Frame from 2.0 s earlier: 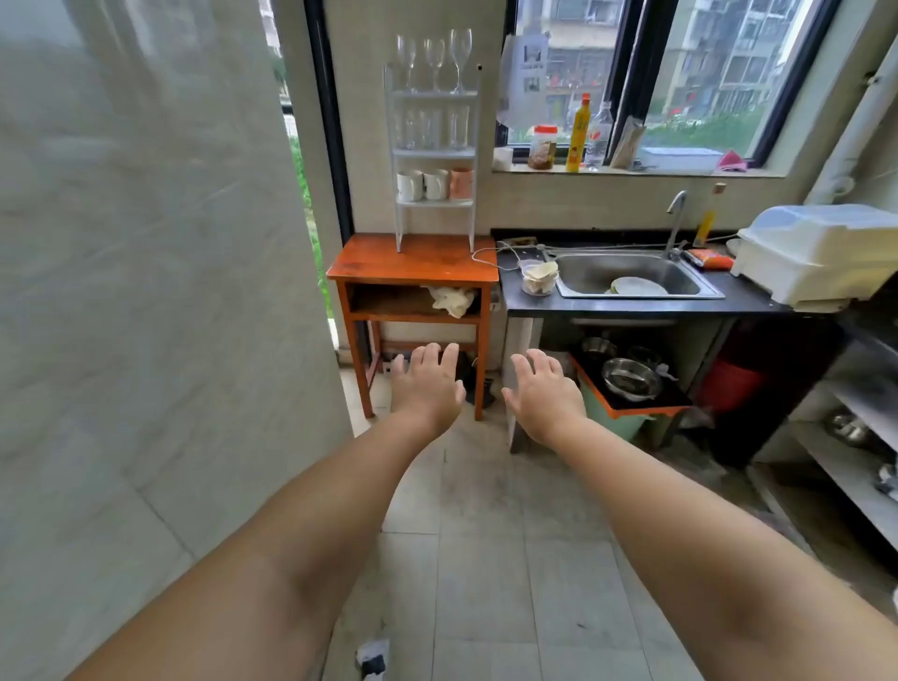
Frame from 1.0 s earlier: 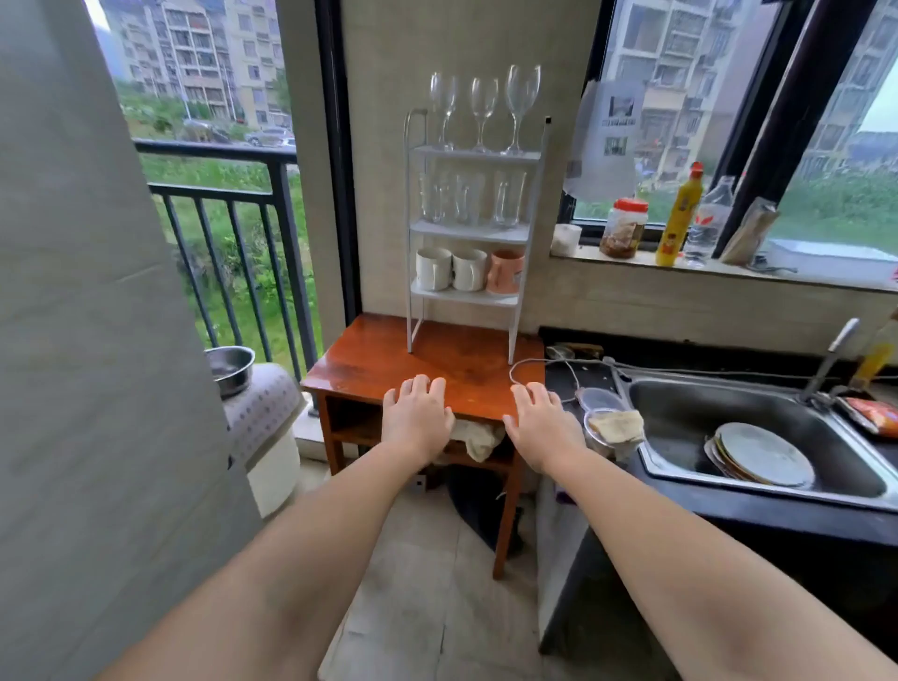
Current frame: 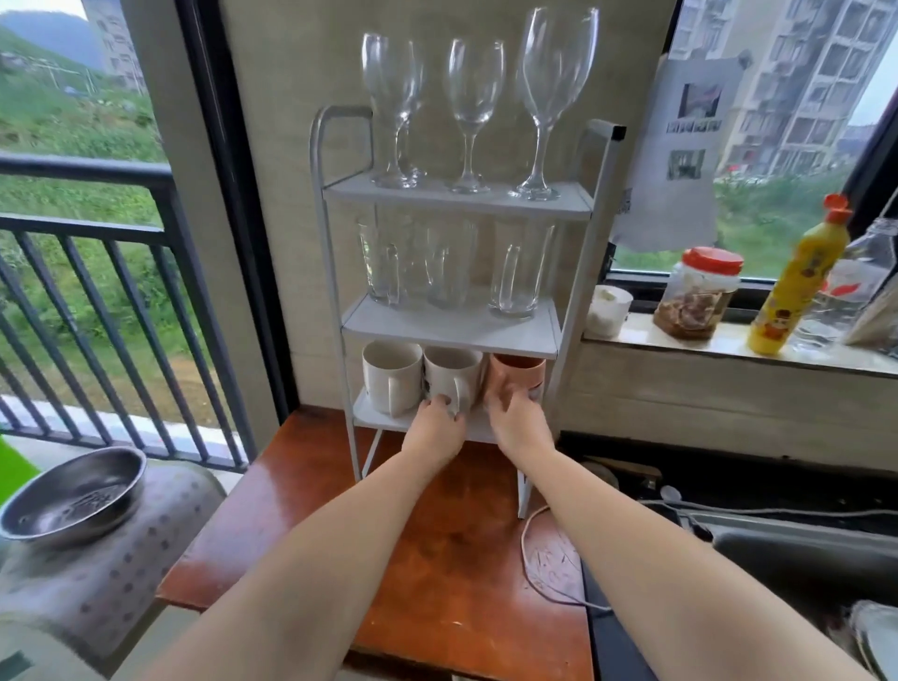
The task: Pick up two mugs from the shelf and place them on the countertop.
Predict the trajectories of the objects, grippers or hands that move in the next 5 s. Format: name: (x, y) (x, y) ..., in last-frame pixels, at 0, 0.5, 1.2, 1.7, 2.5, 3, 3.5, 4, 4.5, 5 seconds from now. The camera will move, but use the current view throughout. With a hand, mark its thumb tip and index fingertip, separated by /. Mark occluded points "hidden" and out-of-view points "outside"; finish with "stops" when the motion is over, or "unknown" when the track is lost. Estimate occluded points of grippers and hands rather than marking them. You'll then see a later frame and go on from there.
pink ceramic mug: (516, 379) (515, 382) (505, 404) (514, 542) hidden hidden hidden hidden hidden hidden
white ceramic mug: (453, 375) (453, 378) (436, 410) (416, 530) outside hidden hidden hidden hidden hidden
left hand: (459, 409)/(447, 398) (457, 390)/(466, 404) (428, 417)/(432, 446) (398, 540)/(413, 564) outside unknown
right hand: (497, 387)/(498, 397) (498, 382)/(483, 395) (500, 409)/(483, 426) (515, 535)/(492, 570) unknown

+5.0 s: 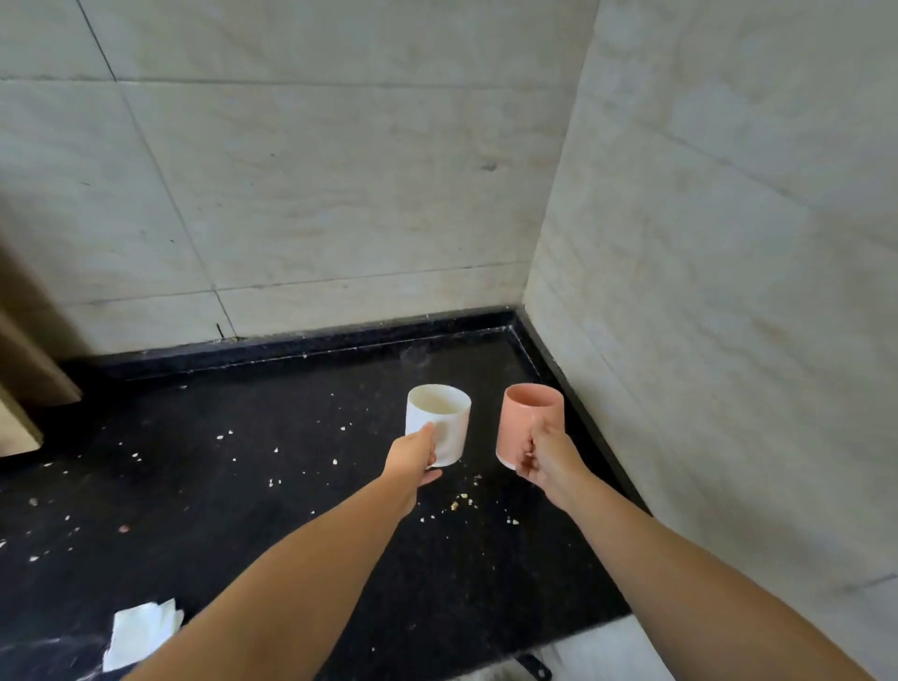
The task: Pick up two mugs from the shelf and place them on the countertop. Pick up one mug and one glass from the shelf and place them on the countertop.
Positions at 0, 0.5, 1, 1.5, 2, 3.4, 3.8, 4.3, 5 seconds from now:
pink ceramic mug: (529, 423) (507, 331) stops
white ceramic mug: (438, 423) (449, 349) (458, 328) stops
left hand: (426, 424)/(434, 443) (445, 351)/(449, 372) (456, 340)/(458, 358) (438, 338)/(436, 347) (373, 320)/(362, 303) unknown
right hand: (536, 419)/(525, 430) (514, 334)/(504, 354) (508, 332)/(495, 344) (523, 340)/(524, 340) (437, 325)/(429, 301) unknown

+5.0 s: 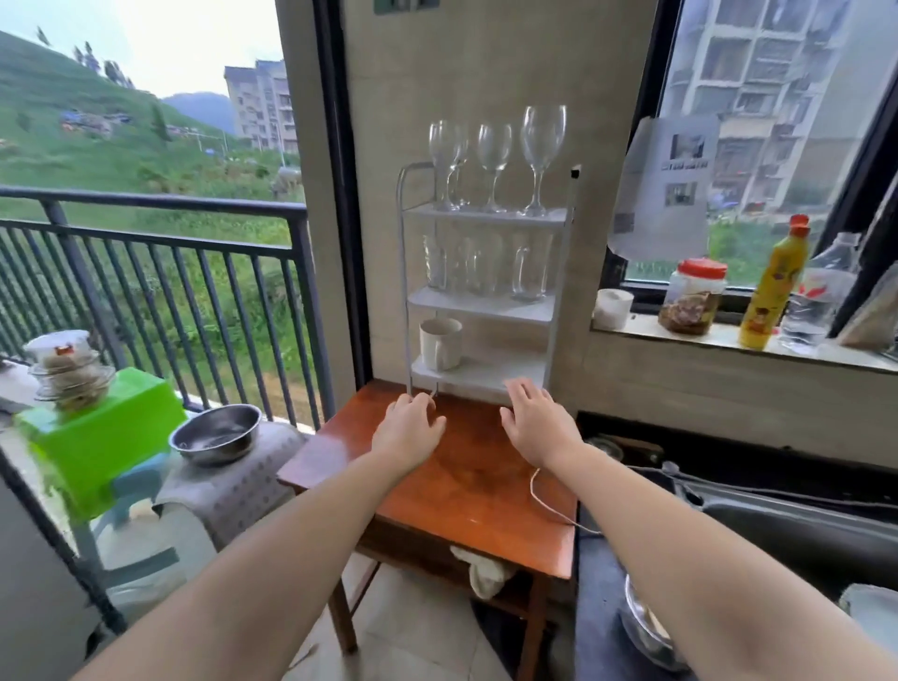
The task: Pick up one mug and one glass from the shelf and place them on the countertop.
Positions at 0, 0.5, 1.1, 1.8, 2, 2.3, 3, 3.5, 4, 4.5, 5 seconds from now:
white ceramic mug: (441, 343) (441, 343) (440, 342) (432, 354) (425, 386) (460, 462) outside hidden hidden hidden hidden
tall smooth glass mug: (530, 267) (530, 267) (524, 260) (504, 278) (499, 328) (554, 471) hidden hidden hidden hidden hidden
left hand: (441, 414)/(430, 407) (443, 354)/(431, 351) (439, 346)/(444, 356) (423, 352)/(433, 362) (414, 386)/(425, 395) (450, 460)/(460, 469) outside unknown
right hand: (502, 407)/(505, 381) (510, 284)/(527, 275) (519, 253)/(509, 270) (508, 272)/(492, 291) (508, 323)/(489, 344) (568, 463)/(544, 494) unknown

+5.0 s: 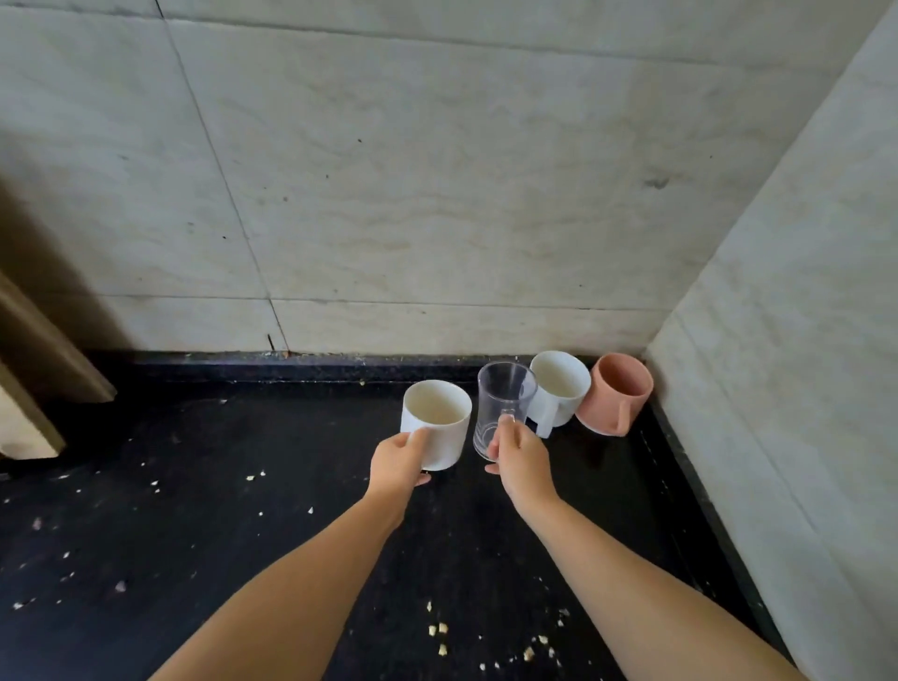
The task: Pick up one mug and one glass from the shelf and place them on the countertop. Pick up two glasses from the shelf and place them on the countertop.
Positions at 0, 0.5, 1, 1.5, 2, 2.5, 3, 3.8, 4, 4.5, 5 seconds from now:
white ceramic mug: (436, 423) (450, 388) stops
tall smooth glass mug: (502, 407) (508, 378) (508, 379) (506, 369) stops
left hand: (422, 431)/(432, 444) (438, 398)/(446, 409) (433, 404)/(432, 409) (424, 428)/(415, 402) outside/(133, 675) unknown
right hand: (505, 416)/(492, 445) (502, 392)/(484, 414) (494, 395)/(492, 406) (521, 423)/(524, 381) (265, 654)/(245, 583) unknown

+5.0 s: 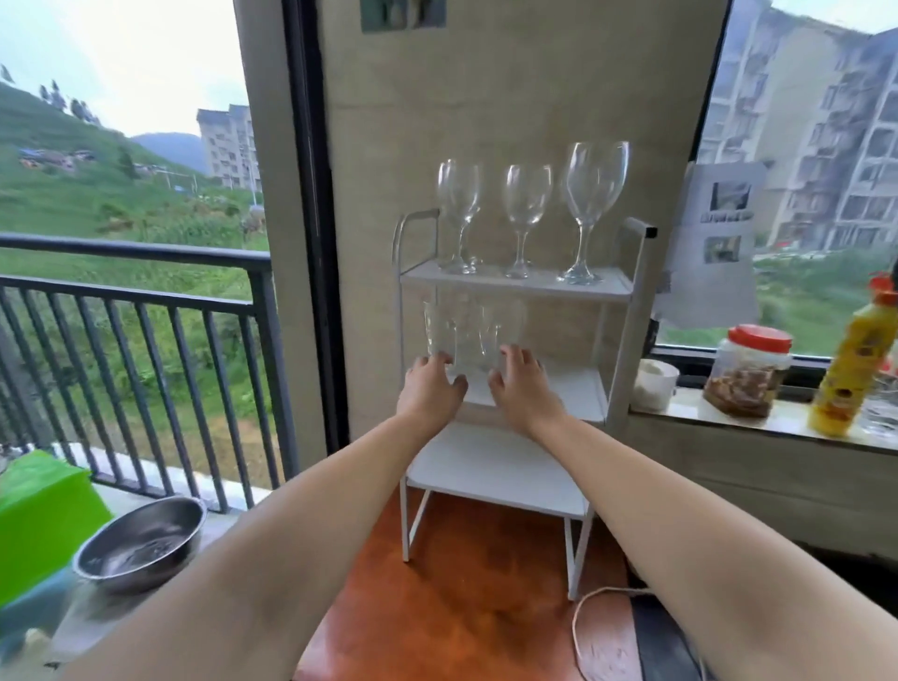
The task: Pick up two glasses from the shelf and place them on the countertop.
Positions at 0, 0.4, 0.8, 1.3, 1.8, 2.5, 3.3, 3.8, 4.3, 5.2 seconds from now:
faceted glass mug: (446, 331) (445, 325) (448, 333) (444, 360) (448, 596) hidden hidden hidden hidden hidden
ribbed glass mug: (501, 333) (501, 327) (504, 336) (522, 369) (632, 673) hidden hidden hidden hidden hidden
left hand: (460, 375)/(447, 359) (462, 343)/(463, 346) (447, 324)/(452, 337) (438, 354)/(462, 377) (438, 604)/(469, 620) unknown
right hand: (493, 371)/(502, 352) (485, 331)/(475, 344) (514, 322)/(499, 337) (533, 352)/(517, 370) (664, 654)/(623, 680) unknown

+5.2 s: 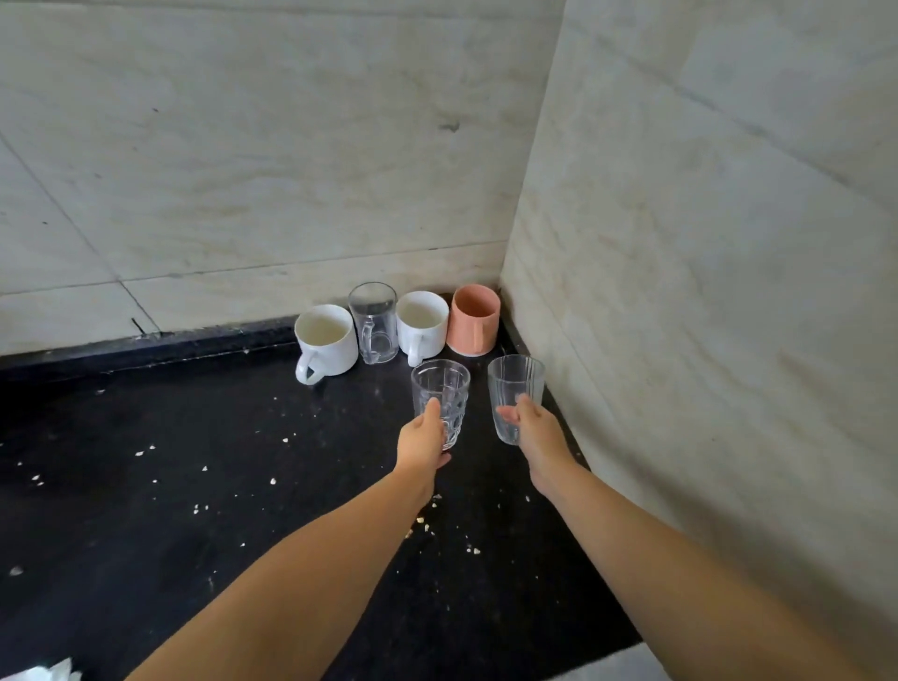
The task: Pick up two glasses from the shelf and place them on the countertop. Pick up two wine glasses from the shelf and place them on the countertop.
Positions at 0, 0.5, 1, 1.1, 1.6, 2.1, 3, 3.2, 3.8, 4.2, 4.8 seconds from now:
faceted glass mug: (441, 402) (451, 362) (451, 359) (451, 361) (453, 370) (453, 370) hidden hidden hidden hidden hidden
ribbed glass mug: (515, 397) (503, 364) (507, 361) (507, 361) (514, 351) (514, 351) hidden hidden hidden hidden hidden
left hand: (434, 403)/(447, 425) (446, 380)/(449, 394) (447, 386)/(457, 393) (445, 388)/(453, 395) (419, 370)/(416, 354) (268, 474)/(260, 445) unknown
right hand: (521, 395)/(492, 408) (508, 368)/(485, 376) (507, 381)/(495, 385) (509, 377)/(503, 387) (465, 363)/(465, 334) (346, 440)/(339, 405) unknown

